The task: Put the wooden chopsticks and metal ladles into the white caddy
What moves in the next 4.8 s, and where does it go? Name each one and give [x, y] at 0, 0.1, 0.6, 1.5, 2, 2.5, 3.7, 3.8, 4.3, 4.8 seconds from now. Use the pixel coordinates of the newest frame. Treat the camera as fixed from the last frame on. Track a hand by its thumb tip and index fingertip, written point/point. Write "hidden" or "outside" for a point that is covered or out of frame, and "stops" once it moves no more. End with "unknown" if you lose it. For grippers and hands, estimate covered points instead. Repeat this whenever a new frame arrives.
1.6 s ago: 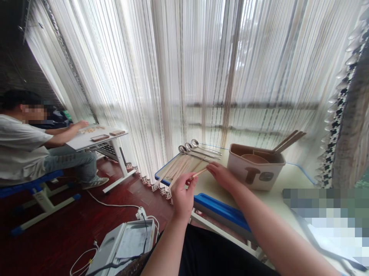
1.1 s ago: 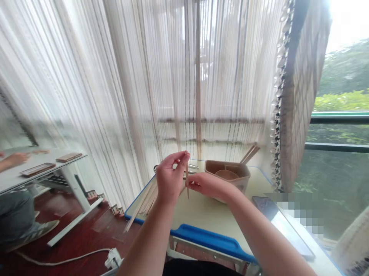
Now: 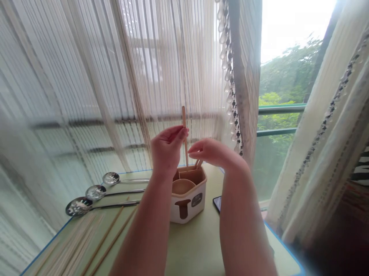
brown wooden chopstick: [186, 138] [182, 139] [185, 152] [200, 156] [199, 158] [200, 155] [201, 156] [200, 154] [203, 155] hidden
left hand: [186, 129]/[183, 125] [183, 130]/[180, 126] [188, 144]/[186, 143] [199, 159]/[200, 160] [198, 166]/[198, 165] [199, 164]/[199, 163] [204, 163]/[195, 146] [203, 162]/[196, 149] [201, 160]/[198, 158] [137, 208]/[135, 204]
right hand: [191, 156]/[190, 157] [195, 155]/[192, 157] [200, 138]/[198, 139] [209, 137]/[203, 135] [205, 143]/[205, 147] [208, 144]/[203, 142] [203, 134]/[204, 133] [204, 133]/[205, 132] [209, 128]/[208, 125] [166, 133]/[166, 122]

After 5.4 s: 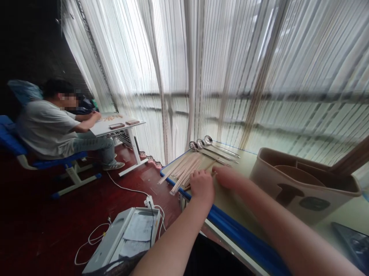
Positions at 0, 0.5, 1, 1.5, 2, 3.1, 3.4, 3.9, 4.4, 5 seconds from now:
brown wooden chopstick: [203, 176] [205, 173] [204, 176] [206, 172] [210, 147] [346, 122] [342, 123] [337, 129] [333, 143] [345, 153]
left hand: [206, 177]/[208, 177] [205, 182]/[206, 183] [194, 189]/[194, 188] [205, 185]/[211, 179] [201, 138]/[201, 134] outside outside [358, 120]/[353, 118] [363, 128]/[349, 131] outside/[358, 137]
right hand: [218, 175]/[214, 174] [219, 175]/[216, 175] [219, 170]/[214, 169] [213, 169]/[211, 167] [224, 160]/[225, 162] [343, 138]/[341, 143] [341, 143]/[339, 147] [345, 144]/[341, 147] [337, 147]/[339, 157] outside

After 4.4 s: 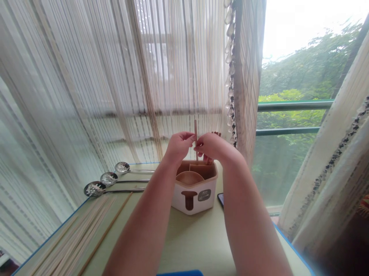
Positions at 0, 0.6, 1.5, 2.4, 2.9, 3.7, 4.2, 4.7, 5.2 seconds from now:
brown wooden chopstick: [196, 146] [201, 151] [207, 150] [212, 152] [213, 151] hidden hidden hidden hidden
brown wooden chopstick: [110, 229] [110, 229] [110, 229] [110, 229] [110, 229] [110, 229] [110, 227] [126, 221] [143, 214]
left hand: [199, 135]/[197, 137] [204, 138]/[202, 139] [212, 144]/[212, 144] [216, 147]/[213, 146] [201, 140]/[201, 141] [102, 256]/[111, 244] [102, 255]/[112, 242] unknown
right hand: [196, 149]/[199, 156] [213, 149]/[217, 154] [213, 140]/[213, 136] [215, 138]/[214, 137] [220, 133]/[217, 130] [144, 243]/[138, 235] [153, 234]/[149, 215] [149, 233]/[149, 214] [143, 232]/[142, 223]

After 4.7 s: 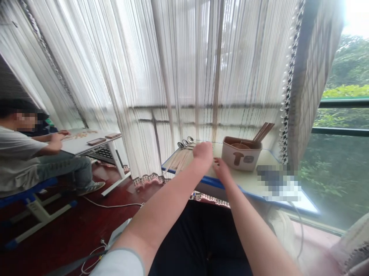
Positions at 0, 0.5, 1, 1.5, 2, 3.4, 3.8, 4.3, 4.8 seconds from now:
brown wooden chopstick: [204, 156] [215, 153] [233, 130] [245, 110] [253, 114] [256, 129] [259, 131] [260, 131] [262, 132]
right hand: [214, 165]/[213, 159] [214, 161]/[211, 160] [226, 149]/[225, 150] [249, 133]/[249, 136] [252, 135]/[251, 136] [260, 138]/[260, 139] [261, 138]/[261, 139] [265, 137]/[266, 137] [266, 136]/[268, 138]

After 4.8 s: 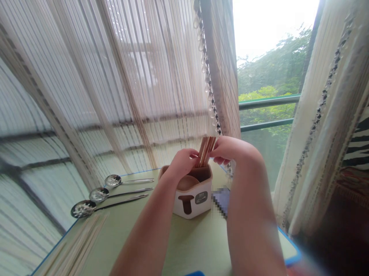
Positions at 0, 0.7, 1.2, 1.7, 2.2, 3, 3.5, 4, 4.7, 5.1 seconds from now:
pale wrapped disposable chopsticks: hidden hidden hidden hidden hidden hidden outside outside [111, 252] [141, 166]
left hand: [199, 159]/[202, 157] [200, 160]/[203, 159] [201, 163]/[203, 160] [189, 148]/[182, 144] [88, 266]/[89, 257] outside outside outside outside [147, 193]/[151, 191]
right hand: [209, 158]/[212, 159] [208, 145]/[208, 147] [211, 145]/[213, 145] [213, 128]/[217, 130] [120, 208]/[133, 195] [130, 231]/[138, 234] [132, 230]/[134, 237] [127, 235]/[133, 230] [111, 236]/[115, 231] [132, 168]/[133, 168]

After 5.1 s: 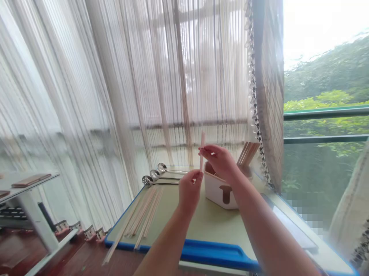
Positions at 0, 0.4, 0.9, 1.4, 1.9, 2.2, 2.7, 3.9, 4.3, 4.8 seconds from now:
pale wrapped disposable chopsticks: [202, 153] [240, 154] [229, 159] [225, 159] [250, 157] [229, 155] [219, 170] [212, 167] [209, 168] [208, 169]
left hand: [203, 173]/[203, 173] [219, 171]/[215, 161] [222, 181]/[216, 174] [215, 175]/[216, 169] [218, 178]/[221, 171] [218, 175]/[218, 166] [219, 176]/[222, 168] [204, 173]/[209, 166] [199, 171]/[204, 167] [188, 179]/[191, 175]
right hand: [202, 151]/[200, 153] [245, 151]/[240, 150] [233, 154]/[228, 154] [227, 154]/[223, 153] [257, 153]/[250, 150] [231, 152]/[226, 151] [220, 162]/[217, 161] [215, 165]/[213, 170] [212, 168]/[212, 172] [218, 161]/[215, 158]

